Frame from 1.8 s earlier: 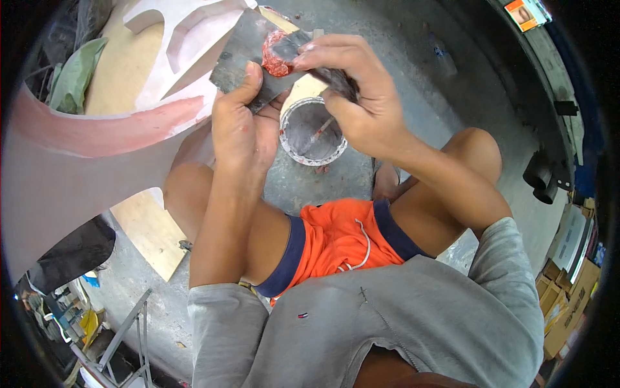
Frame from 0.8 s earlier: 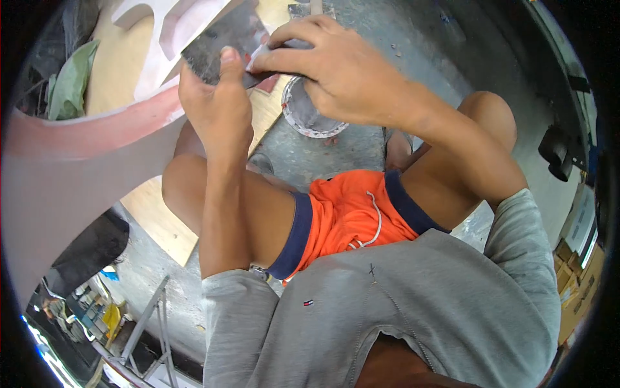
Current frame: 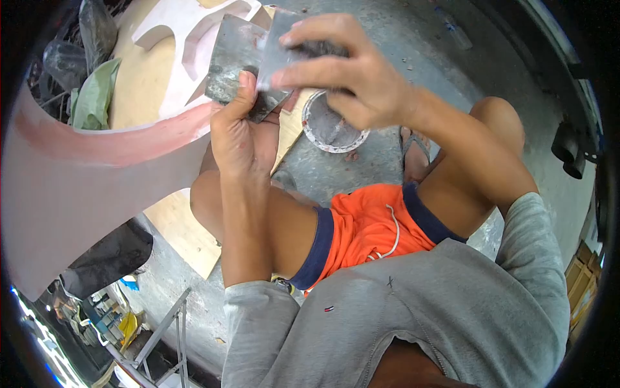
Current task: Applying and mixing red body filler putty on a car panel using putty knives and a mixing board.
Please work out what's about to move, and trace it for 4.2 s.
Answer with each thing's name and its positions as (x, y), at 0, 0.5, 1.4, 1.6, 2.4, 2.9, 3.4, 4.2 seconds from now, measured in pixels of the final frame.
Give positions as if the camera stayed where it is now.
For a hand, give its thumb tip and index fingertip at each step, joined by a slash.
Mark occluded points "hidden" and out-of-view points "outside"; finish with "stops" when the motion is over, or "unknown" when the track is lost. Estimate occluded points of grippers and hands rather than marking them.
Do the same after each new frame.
square metal mixing plate with putty: (244, 66) (222, 84) (218, 71) (200, 71) (209, 64) (223, 68) (200, 77) (218, 66)
metal putty scraper with black grip: (291, 50) (308, 31) (292, 61) (304, 71) (304, 64) (298, 26) (303, 87) (307, 91)
left hand: (243, 79)/(249, 56) (222, 87)/(208, 74) (225, 72)/(209, 65) (199, 74)/(188, 72) (194, 73)/(195, 63) (212, 77)/(212, 59) (204, 82)/(189, 75) (215, 69)/(193, 60)
right hand: (333, 79)/(282, 77) (346, 58)/(292, 49) (321, 99)/(284, 94) (334, 103)/(295, 100) (337, 98)/(285, 90) (340, 51)/(287, 43) (333, 108)/(291, 104) (321, 112)/(287, 108)

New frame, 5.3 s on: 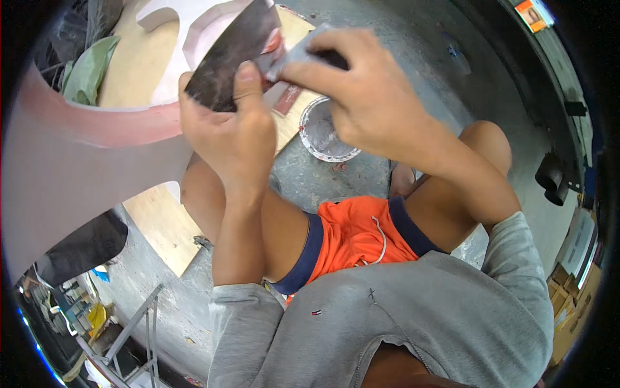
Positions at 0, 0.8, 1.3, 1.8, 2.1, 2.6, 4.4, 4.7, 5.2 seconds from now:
square metal mixing plate with putty: (235, 55) (234, 52) (263, 56) (224, 45) (251, 39) (231, 66) (259, 56) (272, 57) (230, 53)
metal putty scraper with black grip: (308, 54) (299, 50) (328, 38) (337, 59) (316, 61) (348, 32) (345, 40) (331, 61) (322, 71)
left hand: (244, 64)/(220, 49) (245, 62)/(228, 57) (278, 59)/(260, 57) (218, 50)/(203, 38) (252, 50)/(253, 32) (206, 75)/(210, 40) (253, 58)/(241, 44) (285, 55)/(274, 44) (212, 53)/(207, 43)
right hand: (333, 95)/(294, 83) (324, 91)/(286, 78) (360, 68)/(306, 50) (359, 97)/(314, 79) (336, 96)/(296, 101) (373, 66)/(334, 14) (357, 62)/(320, 35) (344, 77)/(299, 58) (353, 99)/(304, 88)

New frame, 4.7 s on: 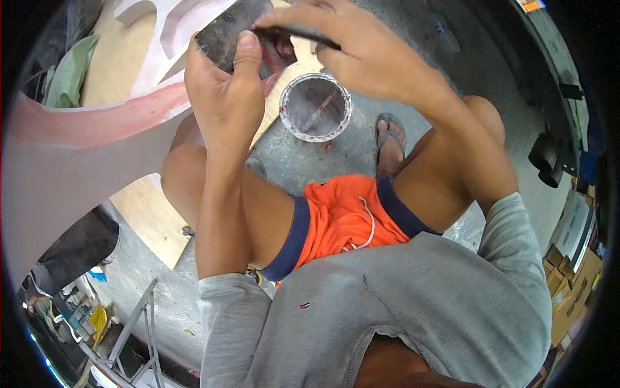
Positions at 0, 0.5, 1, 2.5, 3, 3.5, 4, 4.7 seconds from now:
square metal mixing plate with putty: (237, 35) (195, 36) (247, 27) (217, 32) (192, 35) (197, 33) (213, 30) (228, 30)
metal putty scraper with black grip: (302, 34) (294, 46) (317, 18) (293, 21) (308, 57) (325, 2) (297, 7) (292, 47)
left hand: (251, 32)/(241, 22) (175, 39)/(171, 30) (227, 30)/(231, 11) (222, 32)/(208, 26) (178, 42)/(169, 34) (167, 49)/(172, 18) (197, 31)/(192, 12) (234, 32)/(222, 20)
right hand: (318, 50)/(266, 33) (330, 74)/(275, 66) (327, 66)/(284, 41) (306, 69)/(271, 46) (337, 88)/(291, 76) (372, 64)/outside (306, 49)/(269, 22) (311, 68)/(270, 46)

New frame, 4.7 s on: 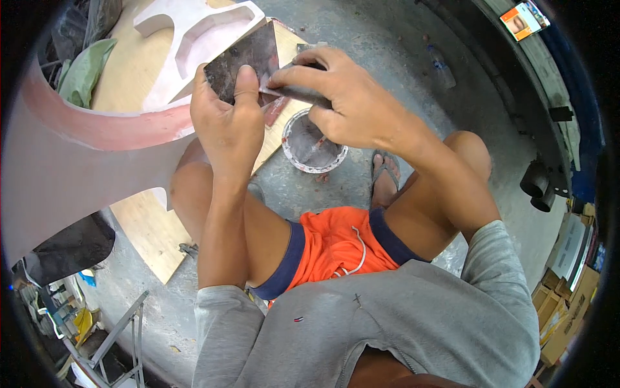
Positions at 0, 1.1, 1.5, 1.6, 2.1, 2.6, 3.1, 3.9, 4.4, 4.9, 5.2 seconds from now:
square metal mixing plate with putty: (244, 64) (223, 75) (264, 85) (270, 85) (284, 79) (281, 75) (279, 76) (268, 67) (282, 72) stops
metal putty scraper with black grip: (298, 85) (322, 51) (322, 73) (329, 70) (355, 65) (365, 46) (365, 43) (348, 46) (357, 38) (360, 42) (363, 46)
left hand: (250, 68)/(239, 54) (208, 77)/(207, 61) (256, 77)/(255, 68) (263, 76)/(264, 67) (278, 69)/(280, 60) (274, 63)/(279, 57) (275, 62)/(280, 61) (262, 61)/(257, 51) (276, 66)/(275, 55) (279, 64)/(284, 59) (274, 63)/(280, 59)
right hand: (313, 105)/(279, 83) (333, 79)/(303, 52) (344, 105)/(315, 91) (343, 103)/(323, 95) (346, 96)/(339, 90) (347, 94)/(337, 87) (345, 96)/(334, 90) (353, 97)/(329, 87) (360, 93)/(342, 90) (352, 105)/(348, 100) (349, 108)/(344, 103)

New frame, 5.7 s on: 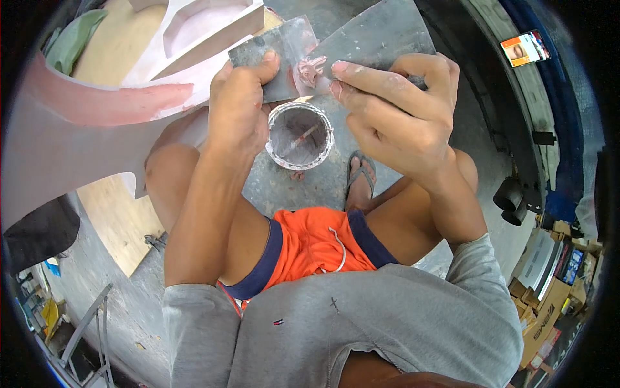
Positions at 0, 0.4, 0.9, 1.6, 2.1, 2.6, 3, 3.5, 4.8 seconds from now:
square metal mixing plate with putty: (276, 61) (278, 63) (275, 50) (246, 39) (256, 45) (253, 38) (252, 39) (180, 36) (220, 46)
metal putty scraper with black grip: (376, 45) (357, 47) (368, 37) (333, 59) (346, 40) (372, 10) (353, 10) (374, 36) (303, 118)
left hand: (272, 50)/(279, 46) (275, 50)/(279, 46) (264, 43)/(265, 35) (224, 41)/(230, 25) (233, 41)/(253, 29) (244, 31)/(253, 24) (246, 30)/(249, 24) (173, 28)/(174, 24) (203, 34)/(199, 30)
right hand: (348, 106)/(347, 104) (348, 99)/(340, 95) (371, 86)/(365, 45) (338, 90)/(314, 60) (343, 80)/(329, 40) (343, 44)/(362, 32) (325, 57)/(335, 50) (397, 38)/(371, 14) (308, 139)/(281, 121)

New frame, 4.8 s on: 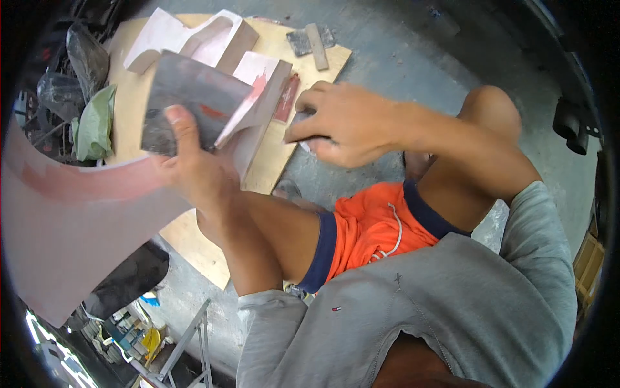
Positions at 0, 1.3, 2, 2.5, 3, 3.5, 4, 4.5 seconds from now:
square metal mixing plate with putty: (194, 105) (221, 238) (169, 300) (217, 231) (227, 232) (231, 229) stops
metal putty scraper with black grip: (302, 121) (258, 182) (290, 207) (243, 157) (237, 157) (241, 155) (248, 159) (247, 154)
left hand: (172, 108)/(171, 101) (220, 240)/(211, 231) (175, 296)/(165, 289) (213, 234)/(208, 238) (220, 238)/(217, 239) (227, 235)/(221, 235) stops
right hand: (313, 139)/(285, 131) (288, 187)/(253, 202) (302, 205)/(278, 215) (249, 157)/(236, 163) (245, 164)/(231, 162) (246, 165)/(236, 163) (257, 169)/(247, 168) (257, 154)/(241, 156)

